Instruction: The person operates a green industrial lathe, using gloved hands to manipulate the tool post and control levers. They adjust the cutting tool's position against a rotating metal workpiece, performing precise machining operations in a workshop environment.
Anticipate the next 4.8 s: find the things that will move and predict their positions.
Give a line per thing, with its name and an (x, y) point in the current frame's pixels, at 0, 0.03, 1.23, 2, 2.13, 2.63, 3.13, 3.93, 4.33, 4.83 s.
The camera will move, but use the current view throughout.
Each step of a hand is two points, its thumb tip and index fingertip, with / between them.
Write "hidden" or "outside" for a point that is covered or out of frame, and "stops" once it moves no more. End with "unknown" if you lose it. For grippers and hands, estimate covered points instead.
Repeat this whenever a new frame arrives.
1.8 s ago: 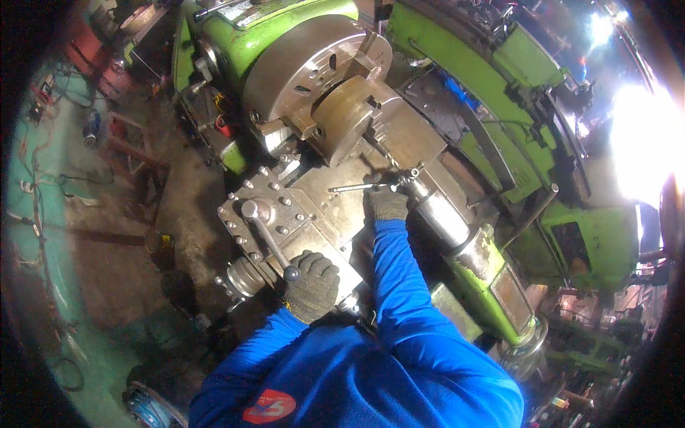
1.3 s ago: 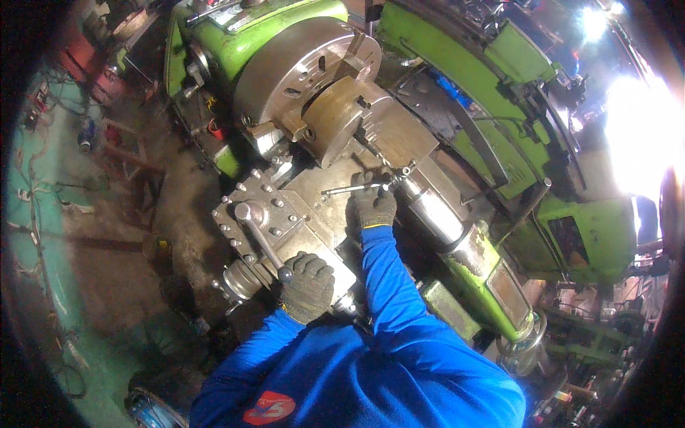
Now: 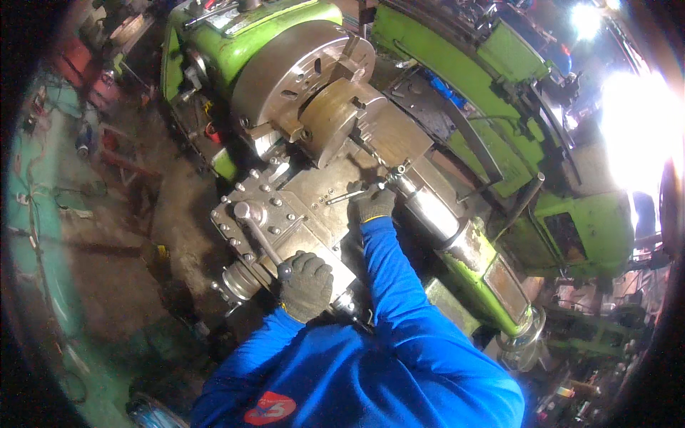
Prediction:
metal tap wrench with tap: (374, 187) (375, 187) (407, 167) (401, 170) (407, 170) (400, 188) (415, 164) (410, 164) stops
left hand: (331, 280)/(329, 273) (331, 279)/(330, 272) (335, 270)/(328, 271) (334, 265)/(330, 268) (340, 265)/(329, 266) (340, 269)/(331, 272) (332, 267)/(329, 270) (334, 272)/(329, 271) stops
right hand: (388, 177)/(378, 177) (388, 177)/(378, 177) (420, 167)/(416, 164) (410, 179)/(411, 165) (418, 185)/(416, 163) (406, 194)/(394, 177) (414, 180)/(413, 161) (401, 172)/(415, 165) (408, 174)/(412, 157) (405, 173)/(412, 160)

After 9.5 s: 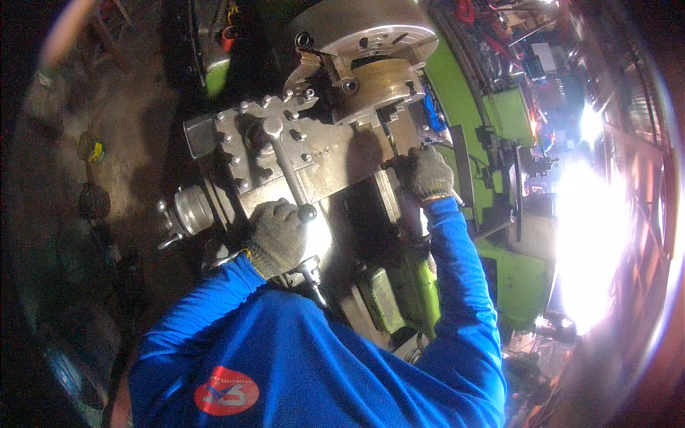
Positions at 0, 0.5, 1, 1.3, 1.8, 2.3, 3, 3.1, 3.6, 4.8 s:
metal tap wrench with tap: (405, 160) (406, 159) (406, 160) (407, 159) (403, 161) (403, 173) (338, 153) (335, 152) (335, 149) (329, 153)
right hand: (401, 163)/(412, 158) (402, 162)/(412, 158) (401, 162)/(410, 156) (400, 162)/(410, 159) (400, 163)/(410, 161) (408, 198)/(409, 197) (330, 148)/(327, 149) (329, 149)/(326, 150) (336, 145)/(332, 147) (312, 150)/(312, 156)

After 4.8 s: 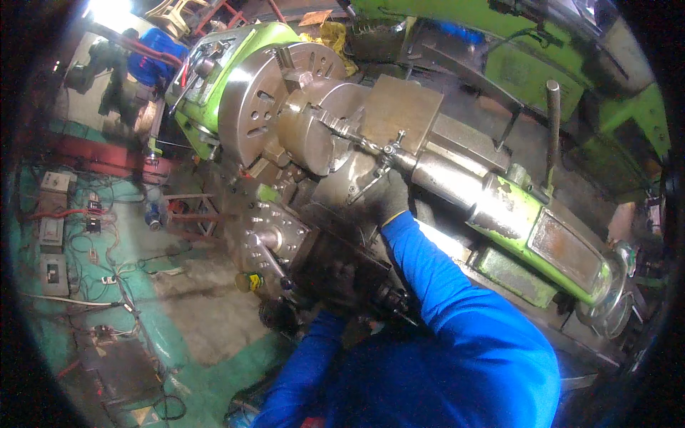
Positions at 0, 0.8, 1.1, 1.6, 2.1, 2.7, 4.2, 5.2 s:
metal tap wrench with tap: (380, 174) (393, 165) (393, 169) (392, 173) (390, 176) (398, 175) (390, 178) (382, 164)
right hand: (362, 186)/(370, 188) (390, 168)/(384, 171) (399, 159)/(386, 169) (392, 164)/(387, 171) (399, 162)/(389, 169) (401, 158)/(395, 174) (379, 178)/(383, 173) (371, 163)/(383, 160)

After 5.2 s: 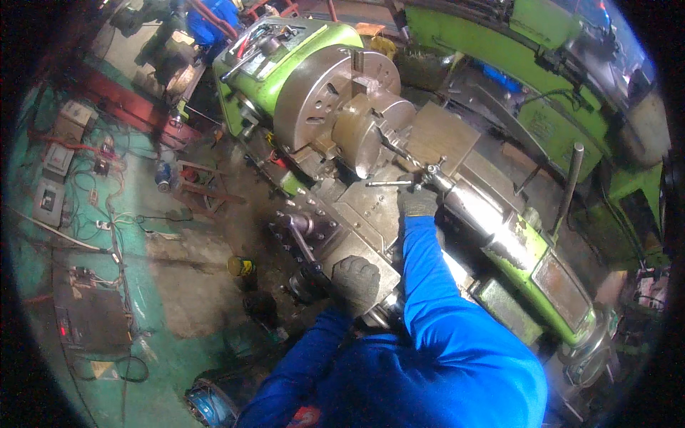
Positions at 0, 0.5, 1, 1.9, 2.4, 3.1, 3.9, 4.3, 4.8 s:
right hand: (403, 180)/(412, 179) (405, 184)/(413, 183) (427, 181)/(419, 176) stops

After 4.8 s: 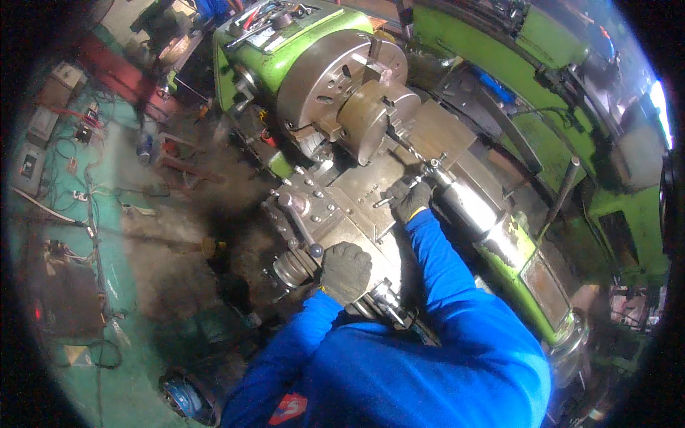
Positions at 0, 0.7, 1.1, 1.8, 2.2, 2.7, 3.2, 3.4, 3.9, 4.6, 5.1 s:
metal tap wrench with tap: (413, 182) (408, 181) (416, 178) (410, 191) (405, 179) (409, 176) (437, 183) (443, 174) (452, 153) (454, 156) (463, 156)
left hand: (368, 267)/(363, 263) (368, 264)/(363, 259) (370, 263)/(365, 259) (368, 269)/(363, 267) (368, 268)/(362, 265) (368, 266)/(364, 262) (380, 262)/(376, 261) (383, 269)/(379, 262) (379, 267)/(376, 262) (380, 265)/(377, 260) (412, 261)/(412, 237)
right hand: (414, 173)/(409, 179) (406, 176)/(403, 177) (398, 176)/(399, 175) (409, 179)/(407, 177) (409, 167)/(403, 167) (412, 166)/(406, 162) (450, 191)/(439, 198) (452, 173)/(452, 164) (463, 158)/(456, 152) (465, 162)/(464, 155) (493, 158)/(498, 150)

